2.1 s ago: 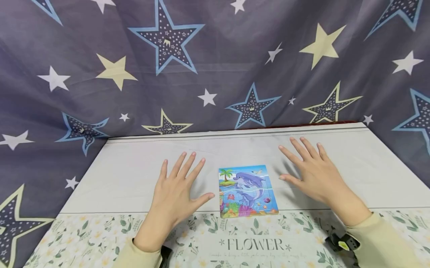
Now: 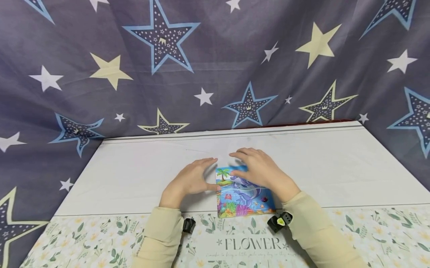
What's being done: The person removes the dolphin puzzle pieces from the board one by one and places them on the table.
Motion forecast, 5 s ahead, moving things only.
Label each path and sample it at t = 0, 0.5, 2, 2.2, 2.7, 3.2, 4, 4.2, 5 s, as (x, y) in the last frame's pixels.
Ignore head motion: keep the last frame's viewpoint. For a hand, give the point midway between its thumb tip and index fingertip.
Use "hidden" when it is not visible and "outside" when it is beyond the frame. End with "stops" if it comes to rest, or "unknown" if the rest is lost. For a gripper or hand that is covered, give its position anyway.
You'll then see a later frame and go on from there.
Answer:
palm tree puzzle piece: (224, 175) (224, 175) (225, 176) (225, 175) (225, 175) (231, 170) (263, 149) (270, 147) (272, 152)
right hand: (226, 164) (221, 172) (221, 177) (221, 176) (223, 172) (228, 164) (260, 144) (267, 142) (270, 147)

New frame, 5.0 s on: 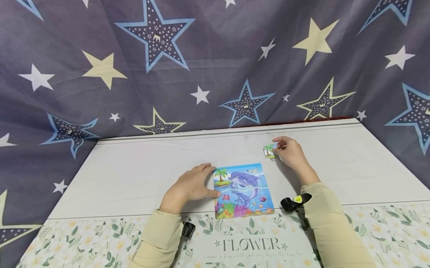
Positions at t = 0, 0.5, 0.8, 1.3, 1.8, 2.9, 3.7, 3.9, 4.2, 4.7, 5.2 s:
dolphin head puzzle piece: (237, 174) (237, 174) (237, 174) (237, 174) (237, 174) (236, 173) (236, 173) (236, 173) (237, 173) (237, 171) (247, 162)
right hand: (268, 145) (265, 145) (255, 147) (240, 157) (230, 168) (226, 178) (228, 174) (230, 173) (231, 171) (231, 167) (242, 158)

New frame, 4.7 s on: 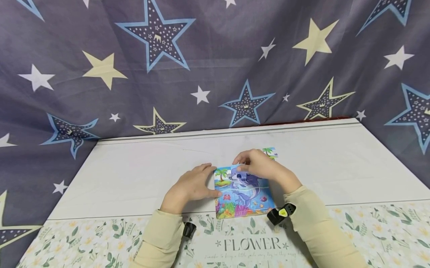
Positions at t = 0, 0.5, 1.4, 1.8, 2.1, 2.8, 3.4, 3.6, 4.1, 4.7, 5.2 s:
dolphin head puzzle piece: (237, 171) (247, 162) (272, 149) (283, 148) (287, 150) stops
right hand: (231, 167) (242, 158) (268, 143) (277, 142) (281, 144) (284, 145) (284, 145) (280, 142) (264, 150) (248, 166) (245, 174)

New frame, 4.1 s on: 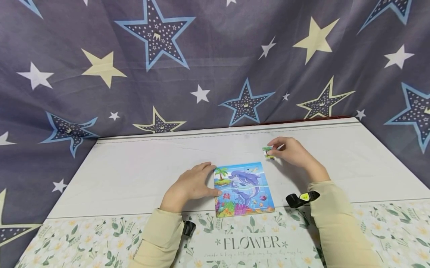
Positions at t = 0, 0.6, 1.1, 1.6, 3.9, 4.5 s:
right hand: (264, 149) (248, 165) (245, 173) (244, 173) (245, 169) (245, 168)

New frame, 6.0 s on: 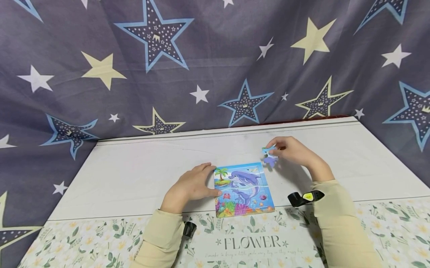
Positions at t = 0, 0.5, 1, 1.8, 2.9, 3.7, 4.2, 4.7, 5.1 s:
dolphin back and sky puzzle piece: (270, 156) (282, 147) (296, 143) (308, 148) stops
right hand: (263, 150) (276, 140) (291, 136) (305, 140) (303, 140) (282, 138) (266, 141) (251, 147) (241, 153)

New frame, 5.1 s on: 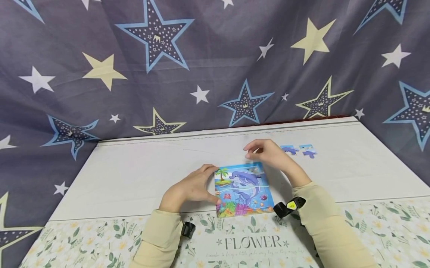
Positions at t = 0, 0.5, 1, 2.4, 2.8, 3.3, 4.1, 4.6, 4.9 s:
right hand: (241, 153) (230, 164) (224, 175) (219, 188) (219, 188) (219, 186) (220, 182) (222, 179) (225, 178)

